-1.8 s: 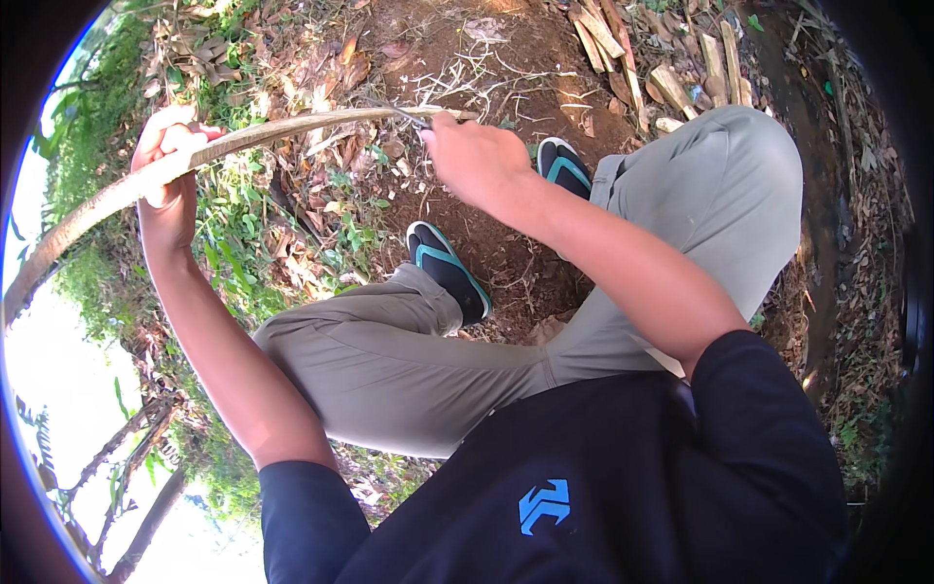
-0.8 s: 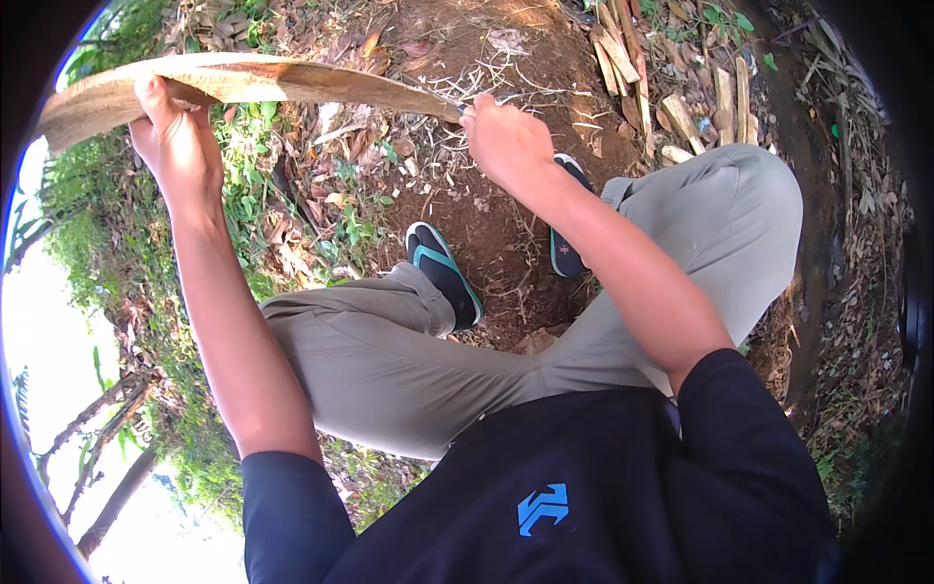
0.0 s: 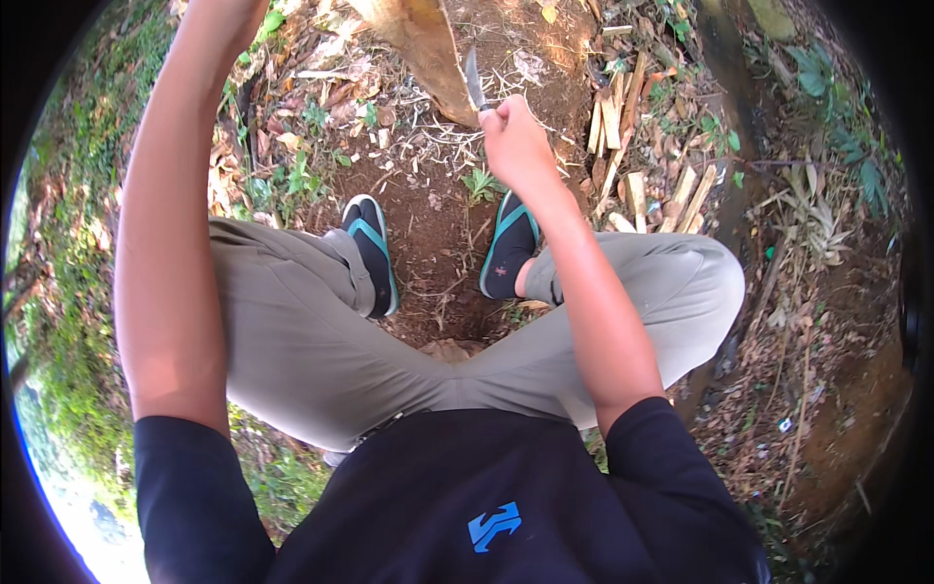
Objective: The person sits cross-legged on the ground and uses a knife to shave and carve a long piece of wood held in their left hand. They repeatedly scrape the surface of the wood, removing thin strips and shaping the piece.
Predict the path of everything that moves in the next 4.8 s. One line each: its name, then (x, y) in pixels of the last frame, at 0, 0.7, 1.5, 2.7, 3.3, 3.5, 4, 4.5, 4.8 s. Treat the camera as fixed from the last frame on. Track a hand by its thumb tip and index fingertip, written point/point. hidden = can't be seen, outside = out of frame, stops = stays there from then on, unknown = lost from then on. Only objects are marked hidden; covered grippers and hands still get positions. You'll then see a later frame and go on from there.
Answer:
long flat piece of wood: (409, 20) hidden hidden hidden hidden hidden hidden (401, 48) (402, 46)
small knife: (476, 88) (475, 107) (479, 115) (472, 93) (469, 93) (471, 71) (467, 75) (463, 82) (464, 97)
right hand: (491, 116)/(503, 119) (492, 125)/(505, 131) (496, 136)/(507, 139) (491, 104)/(497, 108) (487, 106)/(500, 115) (483, 100)/(497, 110) (485, 97)/(493, 107) (485, 99)/(489, 106) (476, 122)/(486, 124)

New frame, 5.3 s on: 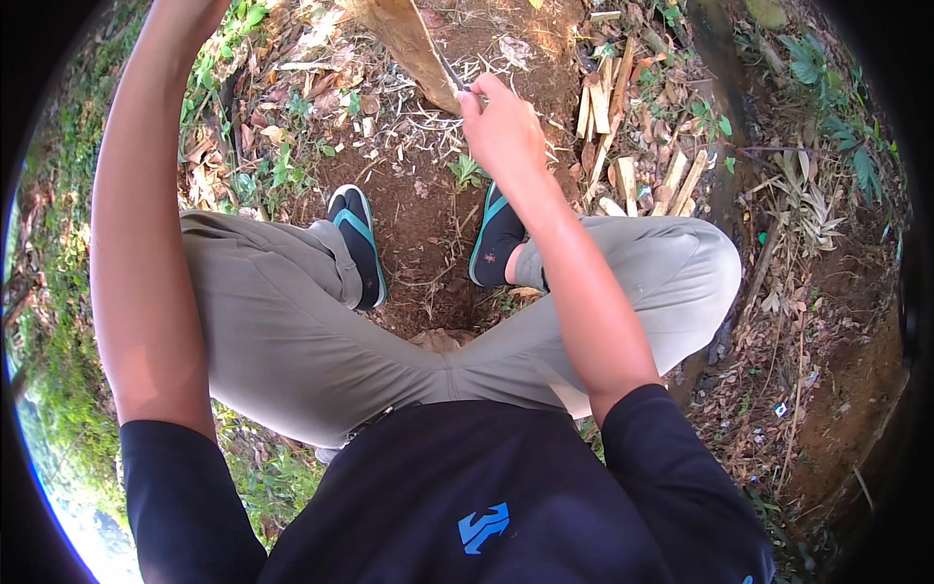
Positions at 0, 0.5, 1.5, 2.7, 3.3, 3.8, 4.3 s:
long flat piece of wood: (391, 18) (380, 15) outside outside outside outside outside
right hand: (471, 93)/(480, 101) (468, 99)/(474, 103) (471, 98)/(472, 99) (478, 106)/(483, 115) (455, 101)/(461, 108) (467, 121)/(467, 125) (481, 103)/(486, 102)

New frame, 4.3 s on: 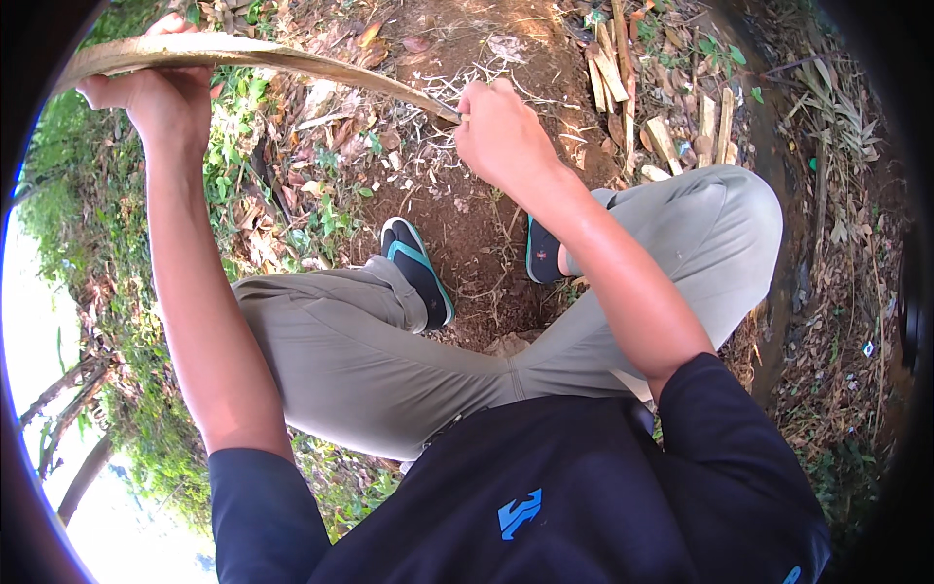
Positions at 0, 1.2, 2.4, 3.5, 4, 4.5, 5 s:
long flat piece of wood: (219, 50) (312, 76) (317, 80) outside (376, 33) outside (180, 85)
small knife: (452, 111) (451, 106) (462, 120) (493, 117) (491, 115) (480, 120) (469, 121)
right hand: (471, 116)/(476, 113) (481, 118)/(487, 113) (498, 149)/(500, 141) (548, 153)/(555, 155) (524, 156)/(528, 143) (514, 163)/(518, 162) (492, 142)/(499, 144)

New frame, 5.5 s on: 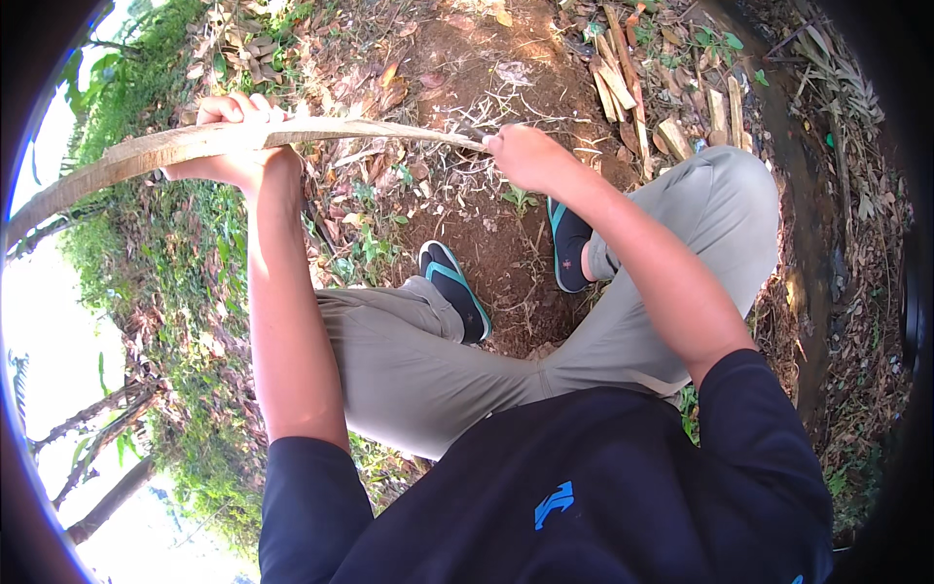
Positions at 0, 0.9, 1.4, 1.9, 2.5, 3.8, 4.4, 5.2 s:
small knife: (479, 145) (448, 164) (445, 160) (432, 159) (443, 155) stops
left hand: (157, 168)/(231, 121) (195, 109)/(202, 134) (185, 126)/(198, 146) (184, 122)/(197, 144) (180, 122)/(197, 139) (170, 134)/(196, 143) (178, 124)/(198, 143) (175, 123)/(196, 138)
right hand: (494, 144)/(508, 153) (460, 183)/(457, 201) (457, 172)/(457, 197) (444, 161)/(445, 189) (450, 174)/(459, 182) (449, 168)/(448, 184) (446, 164)/(444, 179) (453, 169)/(454, 185)

